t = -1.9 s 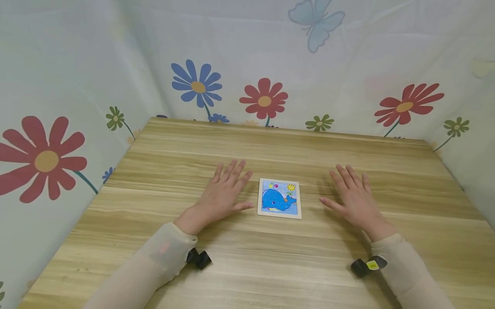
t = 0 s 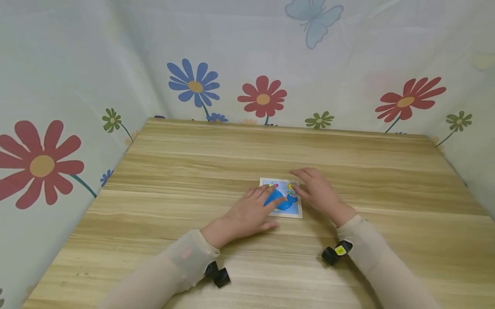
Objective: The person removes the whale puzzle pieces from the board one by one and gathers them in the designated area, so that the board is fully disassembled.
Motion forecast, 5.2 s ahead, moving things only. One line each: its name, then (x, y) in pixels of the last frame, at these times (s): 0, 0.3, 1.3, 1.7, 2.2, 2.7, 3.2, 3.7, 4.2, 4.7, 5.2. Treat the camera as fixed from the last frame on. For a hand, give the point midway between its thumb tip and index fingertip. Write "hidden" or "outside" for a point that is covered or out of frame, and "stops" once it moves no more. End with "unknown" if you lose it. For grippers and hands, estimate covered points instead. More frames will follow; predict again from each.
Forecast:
pale blue corner puzzle piece: (268, 182) (268, 182) (268, 182) (268, 182) (268, 182) (268, 182) (266, 184) (267, 184) (267, 183) (270, 182) (290, 176)
left hand: (277, 209) (278, 213) (281, 223) unknown
right hand: (285, 178) (278, 180) (263, 183) (263, 183) (264, 183) (264, 185) (263, 183) (265, 181) (265, 178) (267, 177) (286, 170)

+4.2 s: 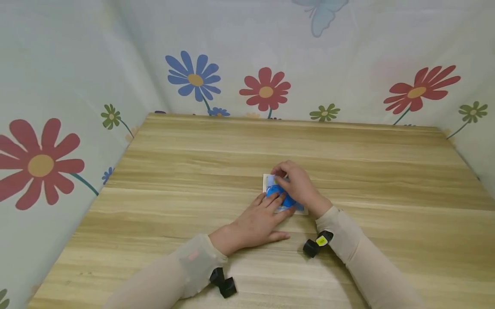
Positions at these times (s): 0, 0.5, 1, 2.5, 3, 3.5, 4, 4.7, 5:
pale blue corner puzzle piece: (271, 180) (273, 179) (295, 173) (316, 184) stops
right hand: (268, 175) (271, 174) (290, 167) (309, 177) (309, 172) (300, 170) (287, 173) (275, 179) (272, 181)

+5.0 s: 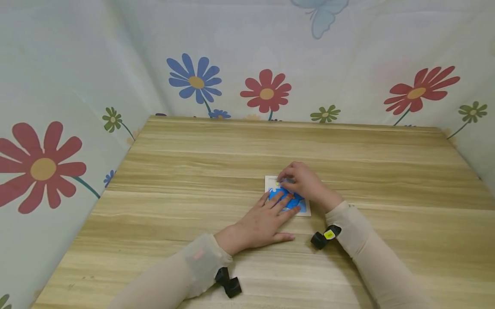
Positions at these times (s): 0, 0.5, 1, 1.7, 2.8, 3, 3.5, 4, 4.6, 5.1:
puzzle piece with pink ball: (283, 183) (283, 183) (283, 183) (285, 181) (286, 183) (286, 183) (296, 179) (310, 176) (328, 177) (333, 183)
right hand: (274, 182) (274, 183) (274, 182) (274, 180) (276, 179) (277, 178) (286, 172) (300, 169) (316, 170) (321, 176)

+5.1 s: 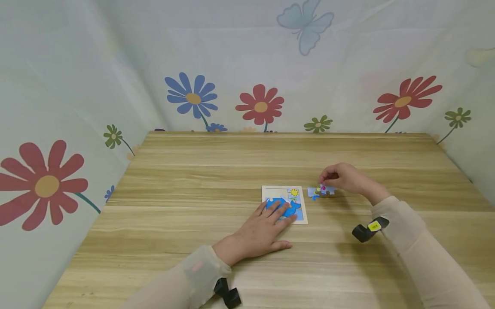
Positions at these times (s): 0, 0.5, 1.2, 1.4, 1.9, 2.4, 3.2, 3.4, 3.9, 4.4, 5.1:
right hand: (315, 183) (317, 186) (317, 185) (315, 184) (307, 184) (296, 186) (284, 195) (284, 195) (284, 194) (285, 193) (286, 187)

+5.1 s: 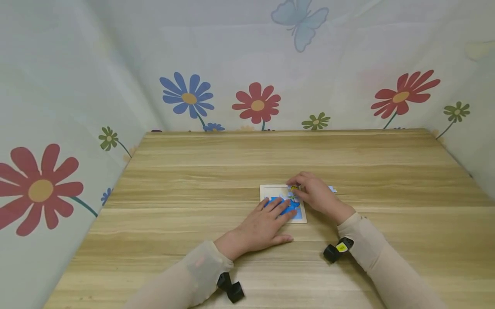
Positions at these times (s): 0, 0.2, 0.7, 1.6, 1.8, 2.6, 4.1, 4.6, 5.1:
puzzle piece with yellow sun: (294, 188) (295, 189) (297, 191) (312, 183) (315, 183) (332, 187) (343, 191) stops
right hand: (284, 186) (285, 186) (286, 185) (301, 178) (304, 178) (320, 180) (331, 184) stops

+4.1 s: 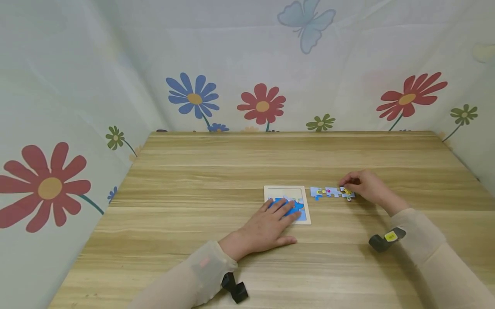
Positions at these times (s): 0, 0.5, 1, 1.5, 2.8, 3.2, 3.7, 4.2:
right hand: (335, 185) (335, 185) (332, 183) (324, 182) (291, 196) stops

